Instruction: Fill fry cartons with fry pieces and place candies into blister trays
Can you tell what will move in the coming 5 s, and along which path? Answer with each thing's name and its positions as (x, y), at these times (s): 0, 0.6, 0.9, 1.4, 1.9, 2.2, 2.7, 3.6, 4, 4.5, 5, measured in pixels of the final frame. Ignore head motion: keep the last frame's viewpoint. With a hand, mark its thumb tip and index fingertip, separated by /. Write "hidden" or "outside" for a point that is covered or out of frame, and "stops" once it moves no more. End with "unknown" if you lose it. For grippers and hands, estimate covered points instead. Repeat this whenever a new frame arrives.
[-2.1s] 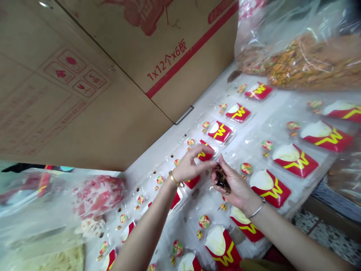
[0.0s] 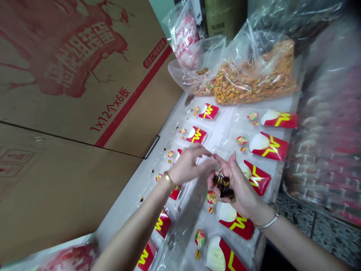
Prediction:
handful of brown cola candies: (223, 186) (247, 187) (251, 177) (268, 165) (283, 170) (287, 174) (278, 195) (288, 220) (275, 237) (283, 230) (262, 270)
brown cola candy: hidden hidden hidden hidden hidden hidden (258, 164) (232, 134) stops
brown cola candy: hidden hidden hidden hidden hidden hidden hidden hidden (258, 212) (216, 158) (219, 160)
left hand: (212, 159)/(213, 157) (190, 106)/(190, 105) (193, 102)/(190, 104) (266, 153)/(264, 152) (242, 106)/(244, 105) (244, 112)/(248, 109) (270, 170)/(272, 169) (271, 199)/(279, 192) (260, 215)/(269, 212) (219, 163)/(222, 157) (237, 243)/(241, 240)
right hand: (232, 154)/(210, 155) (238, 165)/(228, 167) (246, 154)/(231, 160) (270, 140)/(258, 164) (279, 154)/(267, 146) (283, 154)/(269, 144) (272, 169)/(255, 154) (277, 184)/(269, 178) (263, 203)/(258, 195) (273, 197)/(257, 189) (247, 233)/(237, 216)

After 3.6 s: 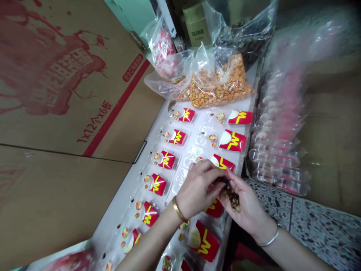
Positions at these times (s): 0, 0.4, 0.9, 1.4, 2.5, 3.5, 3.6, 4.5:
handful of brown cola candies: (232, 196) (226, 211) (230, 205) (216, 237) outside outside outside outside
brown cola candy: hidden (219, 196) (193, 157) (196, 159) stops
left hand: (221, 183)/(227, 177) (213, 196)/(220, 194) (193, 161)/(195, 156) (200, 221)/(205, 219) (167, 247)/(168, 246) outside outside outside
right hand: (226, 172)/(222, 168) (219, 187)/(217, 182) (224, 182)/(215, 178) (207, 212)/(202, 201) (194, 251)/(181, 263) outside outside outside

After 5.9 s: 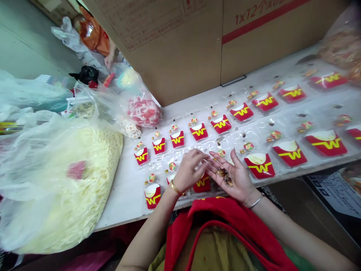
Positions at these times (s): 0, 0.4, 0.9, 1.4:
handful of brown cola candies: (225, 176) (214, 185) (205, 183) (190, 183)
left hand: (209, 164)/(211, 158) (204, 178)/(209, 172) (169, 160)/(171, 158) (180, 176)/(184, 173)
right hand: (231, 151)/(212, 151) (208, 160)/(198, 158) (196, 169)/(192, 166) (180, 170)/(177, 161)

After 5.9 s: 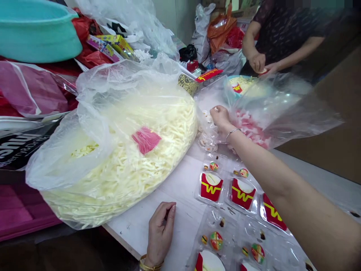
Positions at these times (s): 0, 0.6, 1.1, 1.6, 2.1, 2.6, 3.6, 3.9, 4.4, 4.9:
fried-egg candy: hidden hidden (210, 166) (213, 155) (214, 152) stops
fried-egg candy: hidden hidden hidden hidden outside (246, 162) (245, 157) stops
fried-egg candy: hidden hidden hidden hidden hidden hidden (297, 188) (272, 164) (274, 167) (276, 170)
left hand: (175, 211)/(178, 204) outside (229, 179)/(229, 176) (226, 171)/(230, 167) outside/(324, 267) (250, 166)/(246, 164) (312, 195)/(300, 191) (280, 170)/(278, 168) (296, 175)/(284, 172) outside

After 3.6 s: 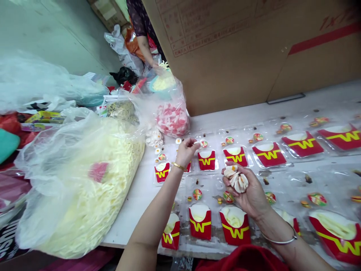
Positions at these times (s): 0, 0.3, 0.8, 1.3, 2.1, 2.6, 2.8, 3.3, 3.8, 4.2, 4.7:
handful of fried-egg candies: (237, 180) (234, 184) (237, 185) (247, 181) (252, 182) (249, 184) (249, 178) (266, 169) (263, 165) (272, 169) (284, 162)
fried-egg candy: (197, 144) (193, 134) (196, 134) (199, 134) stops
fried-egg candy: hidden hidden hidden (239, 172) (238, 160) (238, 169) (241, 159) (225, 129) stops
fried-egg candy: hidden hidden hidden hidden hidden hidden hidden hidden (256, 159) (260, 154) (251, 124)
left hand: (201, 144)/(198, 145) (197, 135)/(195, 134) (202, 133)/(198, 135) (245, 168)/(239, 165) (238, 161)/(236, 157) (241, 171)/(232, 171) (240, 162)/(236, 164) (224, 128)/(221, 127) (238, 134)/(235, 135) (259, 149)/(257, 153) (252, 122)/(251, 123)
right hand: (237, 166)/(230, 165) (233, 170)/(228, 167) (237, 170)/(229, 161) (245, 164)/(240, 164) (247, 165)/(239, 164) (244, 172)/(242, 174) (245, 165)/(243, 168) (262, 157)/(255, 155) (265, 153)/(259, 149) (272, 153)/(262, 152) (284, 151)/(275, 151)

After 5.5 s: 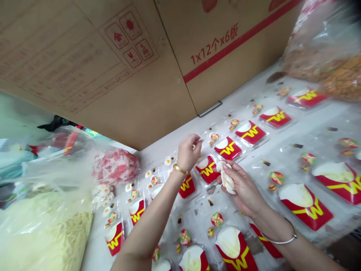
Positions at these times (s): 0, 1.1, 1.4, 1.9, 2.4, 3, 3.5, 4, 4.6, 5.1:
handful of fried-egg candies: (227, 178) (265, 166) (273, 165) (285, 158) (317, 152) (346, 145) outside outside outside outside
fried-egg candy: (198, 142) hidden hidden (206, 127) stops
fried-egg candy: hidden (220, 117) (227, 118) (226, 112) stops
fried-egg candy: hidden hidden hidden (263, 125) (248, 100) (250, 95) stops
fried-egg candy: hidden hidden hidden hidden (323, 136) (353, 121) (288, 77) (284, 76) (306, 69) (306, 69)
fried-egg candy: hidden hidden hidden hidden hidden hidden (360, 134) outside outside hidden
left hand: (203, 143)/(204, 144) (223, 117)/(225, 119) (226, 121)/(229, 122) (269, 125)/(269, 127) (246, 103)/(246, 106) (344, 131)/(338, 130) (286, 80)/(283, 76) (279, 80)/(272, 78) outside outside/(357, 116)
right hand: (225, 166)/(223, 164) (264, 152)/(253, 150) (269, 155)/(259, 147) (281, 144)/(271, 142) (321, 135)/(300, 133) (347, 124)/(325, 134) outside/(355, 147) outside outside outside

